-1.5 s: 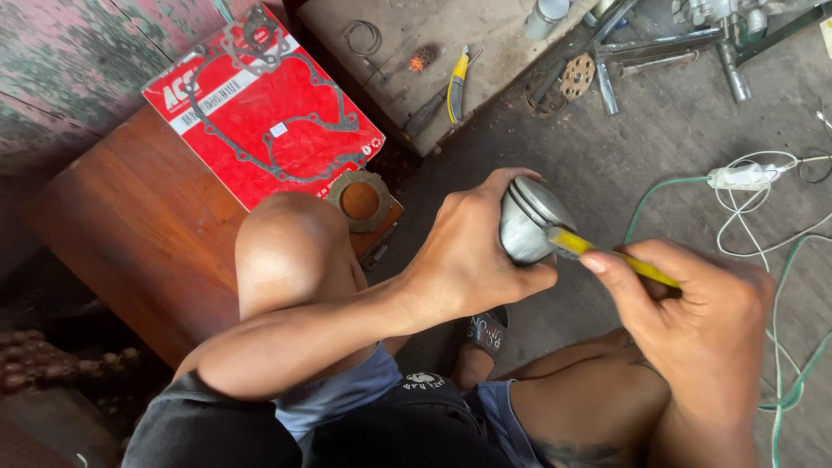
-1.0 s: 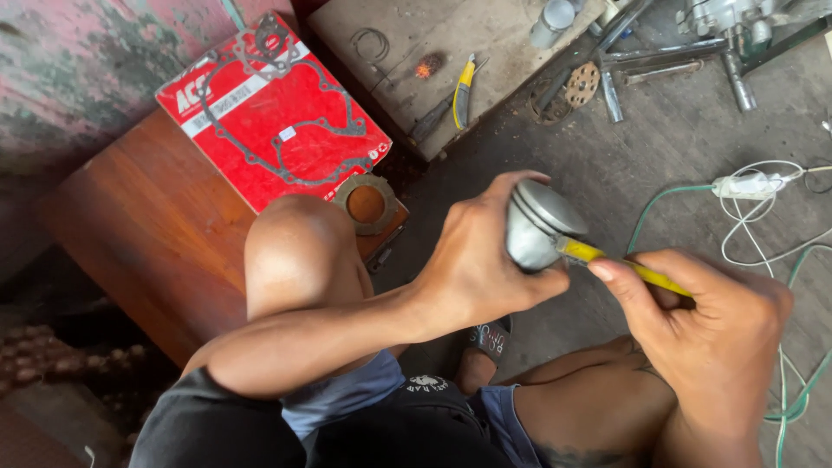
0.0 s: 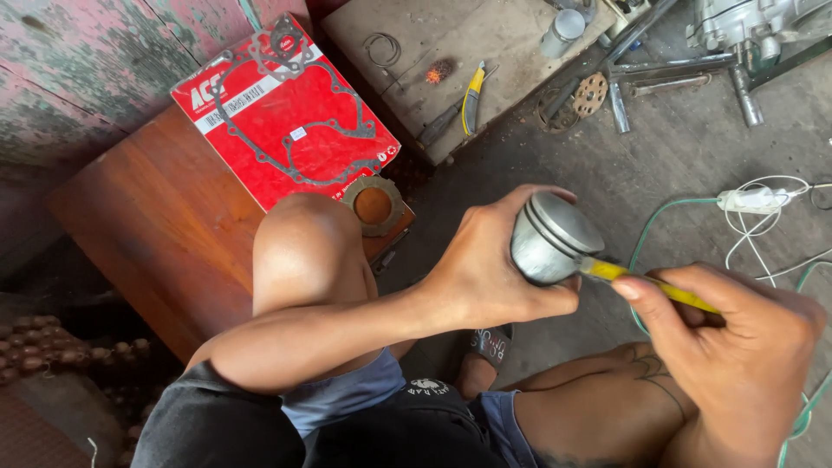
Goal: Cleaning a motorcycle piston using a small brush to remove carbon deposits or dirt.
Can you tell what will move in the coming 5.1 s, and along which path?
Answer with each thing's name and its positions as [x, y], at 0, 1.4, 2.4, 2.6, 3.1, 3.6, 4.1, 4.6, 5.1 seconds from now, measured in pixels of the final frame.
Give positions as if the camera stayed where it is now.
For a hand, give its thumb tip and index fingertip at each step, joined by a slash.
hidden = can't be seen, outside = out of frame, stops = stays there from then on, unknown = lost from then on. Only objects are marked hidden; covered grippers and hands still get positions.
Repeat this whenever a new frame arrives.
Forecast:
silver motorcycle piston: [554, 239] [562, 243] [558, 245] [565, 245] [569, 243] [570, 239] [571, 256] [572, 244] [571, 235]
small yellow-handled brush: [646, 283] [649, 294] [651, 296] [646, 295] [634, 290] [654, 293] [684, 299] [655, 301] [671, 289]
left hand: [571, 287]/[575, 204] [578, 291]/[575, 194] [571, 290]/[559, 203] [572, 291]/[557, 201] [573, 285]/[556, 194] [584, 285]/[565, 189] [585, 312]/[580, 227] [594, 298]/[551, 201] [589, 284]/[534, 189]
right hand: [619, 273]/[649, 290] [619, 280]/[651, 297] [624, 284]/[656, 302] [618, 283]/[651, 299] [615, 279]/[648, 299] [627, 281]/[661, 315] [653, 287]/[682, 306] [630, 281]/[664, 311] [648, 270]/[675, 299]

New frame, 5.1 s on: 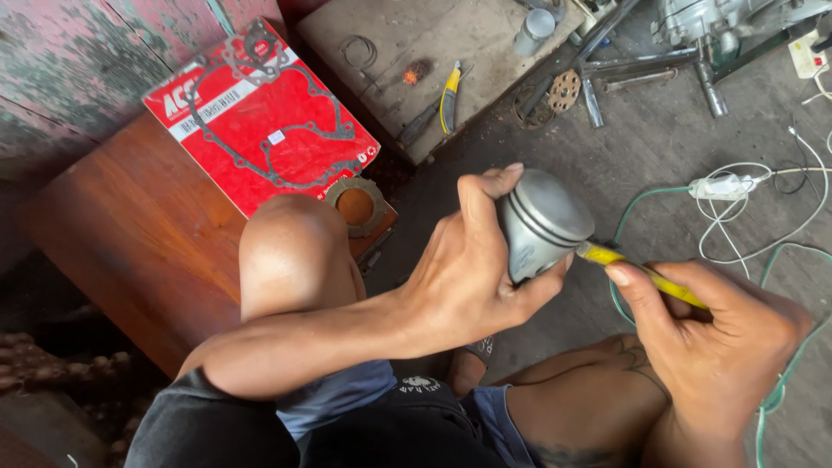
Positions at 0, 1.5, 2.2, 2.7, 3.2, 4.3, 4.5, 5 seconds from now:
silver motorcycle piston: [543, 225] [541, 243] [543, 244] [546, 245] [553, 258] [551, 252] [548, 251] [549, 264]
small yellow-handled brush: [641, 273] [629, 276] [633, 273] [640, 280] [663, 300] [658, 287] [650, 304] [652, 313]
left hand: [563, 272]/[506, 182] [558, 280]/[515, 197] [561, 280]/[520, 195] [563, 288]/[525, 200] [573, 308]/[554, 225] [581, 302]/[584, 240] [573, 304]/[589, 218] [567, 318]/[595, 225]
right hand: [618, 256]/[645, 283] [612, 262]/[637, 295] [614, 261]/[640, 295] [619, 266]/[642, 300] [640, 284]/[667, 313] [635, 276]/[661, 302] [628, 297]/[643, 312] [635, 308]/[643, 320]

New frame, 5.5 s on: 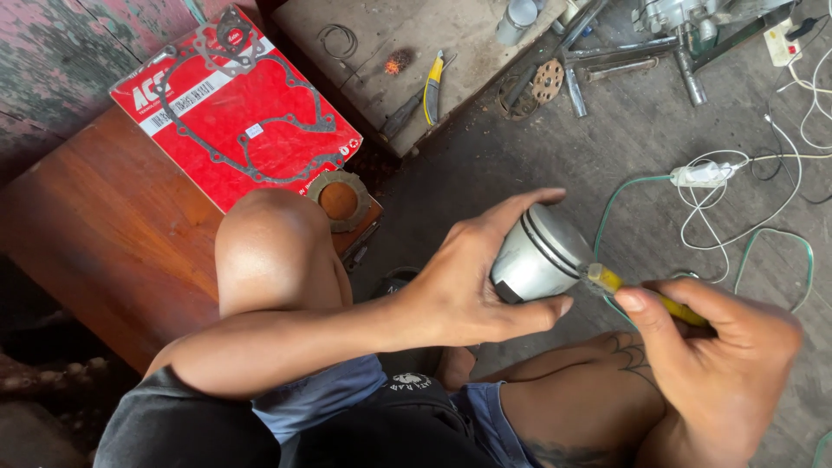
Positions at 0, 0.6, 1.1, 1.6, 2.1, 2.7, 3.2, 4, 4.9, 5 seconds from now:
silver motorcycle piston: [541, 254] [536, 244] [539, 240] [536, 235] [541, 243] [528, 222] [542, 240] [541, 237] [532, 219] [534, 222]
small yellow-handled brush: [641, 295] [632, 288] [628, 280] [624, 279] [610, 279] [630, 251] [654, 269] [626, 274] [633, 257] [630, 260]
left hand: [561, 301]/[564, 195] [562, 289]/[542, 190] [560, 279]/[535, 186] [558, 273]/[534, 181] [559, 276]/[534, 185] [549, 261]/[523, 167] [549, 265]/[568, 189] [557, 263]/[532, 167] [556, 252]/[513, 149] [558, 255]/[519, 152]
right hand: [627, 283]/[644, 306] [612, 270]/[633, 292] [608, 267]/[638, 298] [601, 266]/[633, 301] [595, 267]/[627, 294] [615, 240]/[643, 272] [638, 259]/[646, 283] [610, 260]/[629, 288] [615, 243]/[639, 281] [611, 245]/[630, 279]

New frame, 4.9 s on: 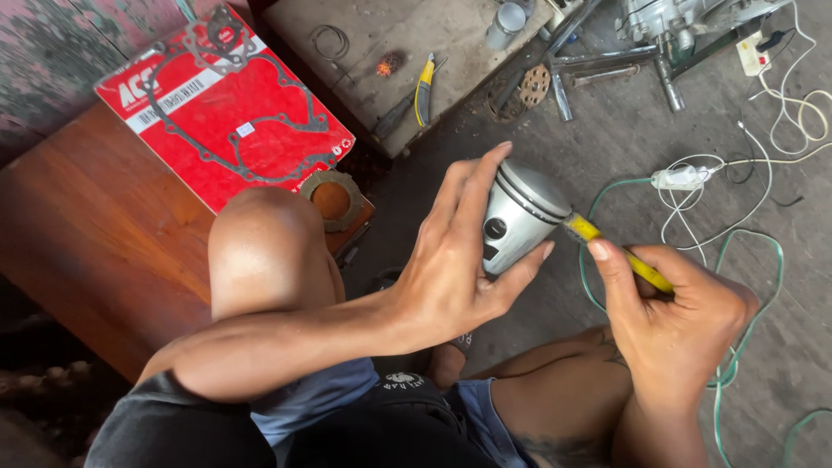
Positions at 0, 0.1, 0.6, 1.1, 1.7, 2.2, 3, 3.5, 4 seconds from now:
silver motorcycle piston: [523, 216] [525, 219] [510, 204] [498, 216] [517, 230] [500, 239] [506, 226] [493, 194] [518, 239]
small yellow-handled brush: [618, 254] [615, 256] [634, 216] [590, 236] [601, 255] [613, 234] [587, 242] [618, 227] [609, 254]
left hand: [546, 248]/[504, 148] [548, 251]/[510, 151] [542, 233]/[509, 137] [539, 255]/[533, 196] [535, 255]/[552, 188] [524, 274]/[554, 178] [539, 252]/[555, 177] [524, 209]/[531, 148] [547, 257]/[546, 221]
right hand: [601, 240]/[623, 277] [597, 242]/[615, 274] [618, 206]/[628, 234] [579, 224]/[597, 261] [588, 235]/[605, 281] [602, 229]/[596, 269] [579, 230]/[595, 272] [610, 216]/[608, 247] [595, 244]/[617, 284]

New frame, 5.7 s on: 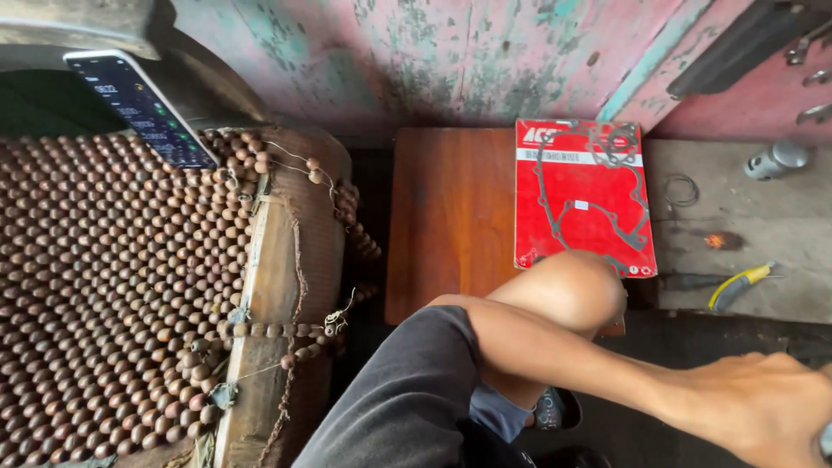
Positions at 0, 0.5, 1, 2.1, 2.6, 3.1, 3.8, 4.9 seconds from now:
silver motorcycle piston: [826, 439] outside outside outside outside outside outside outside
left hand: outside/[831, 405] outside/[826, 422] outside outside outside outside outside outside

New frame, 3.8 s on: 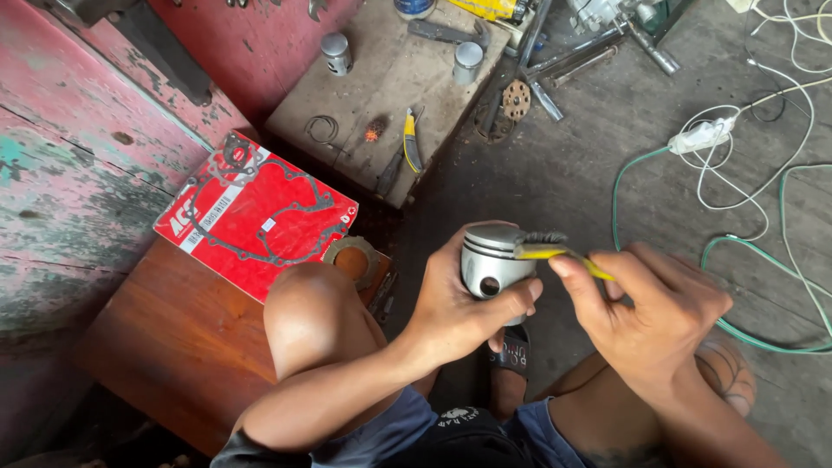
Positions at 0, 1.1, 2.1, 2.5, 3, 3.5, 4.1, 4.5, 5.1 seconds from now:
silver motorcycle piston: [495, 264] [510, 277] [499, 265] [499, 272] [512, 290] [506, 282] [507, 282] [515, 293] [507, 276]
small yellow-handled brush: [563, 257] [594, 294] [562, 292] [586, 285] [593, 283] [581, 279] [597, 277] [595, 299] [591, 291]
left hand: [537, 289]/[521, 235] [537, 316]/[535, 254] [524, 300]/[508, 230] [532, 310]/[534, 255] [533, 311]/[553, 278] [536, 305]/[540, 272] [535, 306]/[544, 282] [544, 324]/[552, 279] [533, 317]/[538, 262]
right hand: [560, 252]/[592, 275] [573, 299]/[617, 326] [546, 292]/[587, 312] [567, 291]/[613, 318] [576, 286]/[622, 313] [563, 281]/[611, 310] [578, 283]/[634, 311] [579, 304]/[631, 328] [577, 296]/[626, 322]

